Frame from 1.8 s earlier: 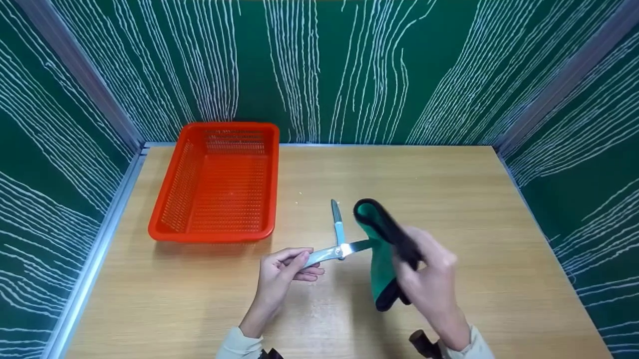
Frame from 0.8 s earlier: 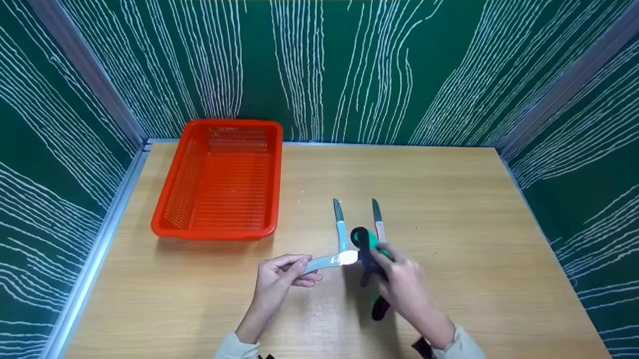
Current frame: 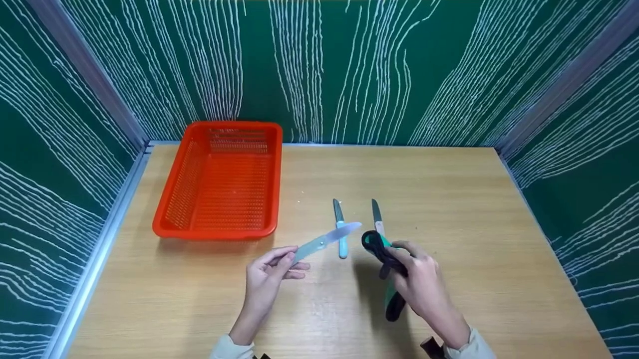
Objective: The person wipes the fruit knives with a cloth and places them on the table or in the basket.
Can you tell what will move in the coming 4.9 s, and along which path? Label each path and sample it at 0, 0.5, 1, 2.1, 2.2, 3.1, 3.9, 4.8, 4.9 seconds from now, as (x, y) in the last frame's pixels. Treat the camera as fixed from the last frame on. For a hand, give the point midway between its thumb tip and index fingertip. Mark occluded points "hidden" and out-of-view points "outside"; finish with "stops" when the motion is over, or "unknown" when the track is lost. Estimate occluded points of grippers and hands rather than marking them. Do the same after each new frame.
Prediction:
green cloth with black trim: (387, 263) (389, 265) (390, 266) (393, 265) (391, 264) (394, 266) (399, 273) (411, 267) (414, 265)
gray-green handled fruit knife: (323, 241) (295, 219) (240, 197) (204, 181) (205, 184) (208, 194) (212, 188) (210, 205) (210, 205)
left hand: (308, 251) (282, 236) (240, 218) (218, 189) (219, 189) (224, 203) (229, 196) (263, 184) (270, 184)
right hand: (403, 255) (404, 256) (406, 258) (409, 256) (407, 255) (411, 257) (421, 259) (438, 248) (442, 247)

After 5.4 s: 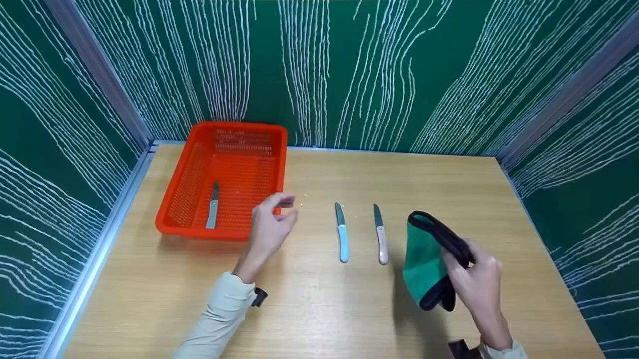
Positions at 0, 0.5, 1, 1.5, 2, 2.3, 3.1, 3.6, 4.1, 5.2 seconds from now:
light blue handled fruit knife: (342, 230) (342, 230) (342, 230) (342, 230) (344, 230) (343, 229) (341, 226) (337, 224) (340, 222) (354, 241)
left hand: (310, 202) (331, 211) (342, 220) (355, 232) (361, 238) (361, 238) (346, 239) (345, 232) (345, 229) (352, 250)

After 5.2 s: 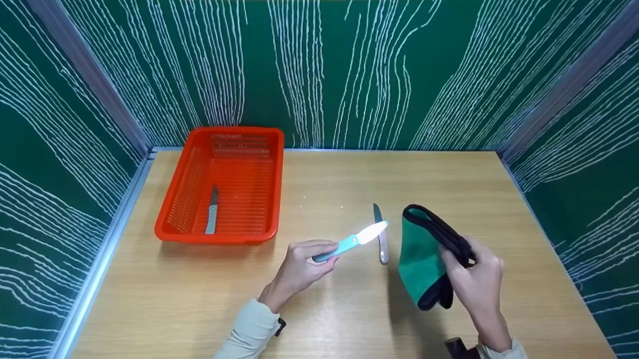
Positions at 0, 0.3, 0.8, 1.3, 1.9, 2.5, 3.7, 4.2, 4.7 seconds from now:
green cloth with black trim: (426, 255) (416, 252) (402, 250) (397, 238) (388, 245) (416, 259) (390, 238) (388, 237) (408, 249)
light blue handled fruit knife: (351, 241) (357, 249) (359, 251) (353, 252) (356, 254) (350, 250) stops
right hand: (459, 243) (450, 241) (415, 242) (389, 251) (407, 251) (440, 243) (389, 250) (394, 250) (425, 236)

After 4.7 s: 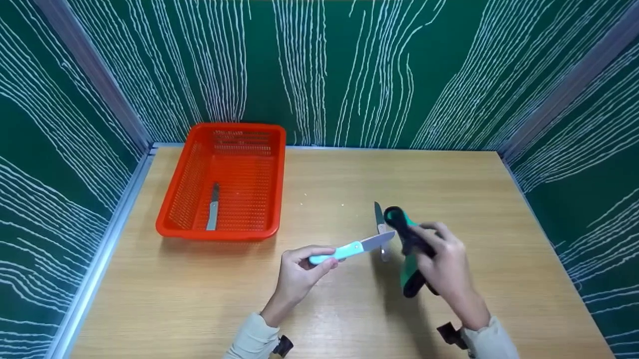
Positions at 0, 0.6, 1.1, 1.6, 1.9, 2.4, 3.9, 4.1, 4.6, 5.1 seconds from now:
green cloth with black trim: (409, 247) (424, 248) (399, 248) (391, 237) (389, 239) (407, 246) (395, 236) (394, 237) (395, 244) (415, 255)
right hand: (427, 234) (453, 232) (417, 237) (390, 251) (403, 250) (425, 242) (390, 251) (394, 253) (418, 247) (435, 248)

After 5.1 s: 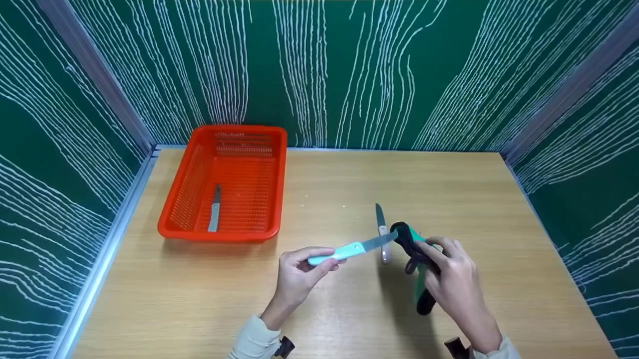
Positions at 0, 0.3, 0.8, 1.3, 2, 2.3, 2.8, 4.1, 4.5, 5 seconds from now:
green cloth with black trim: (415, 257) (414, 258) (413, 260) (416, 261) (419, 260) (415, 252) (401, 254) (405, 260) (401, 261) (411, 262)
light blue handled fruit knife: (355, 248) (357, 253) (353, 259) (352, 253) (351, 249) (350, 250) (353, 254) (346, 246) (344, 238) (349, 243)
left hand: (347, 256) (348, 254) (342, 249) (343, 247) (345, 246) (343, 244) (345, 246) (336, 242) (337, 242) (344, 249)
right hand: (435, 250) (434, 251) (436, 252) (440, 251) (446, 243) (444, 237) (424, 239) (426, 255) (427, 254) (434, 250)

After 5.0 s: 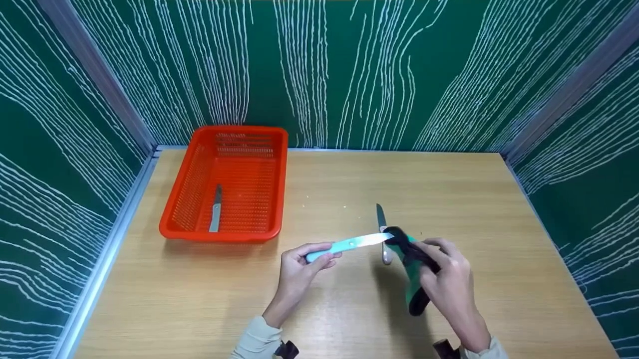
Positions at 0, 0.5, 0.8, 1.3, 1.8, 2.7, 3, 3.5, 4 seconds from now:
green cloth with black trim: (412, 261) (392, 250) (390, 242) (387, 251) (422, 260) (396, 249) (390, 245) (391, 256) (415, 262)
right hand: (435, 249) (410, 240) (386, 250) (408, 254) (445, 249) (410, 241) (383, 253) (409, 254) (438, 246)

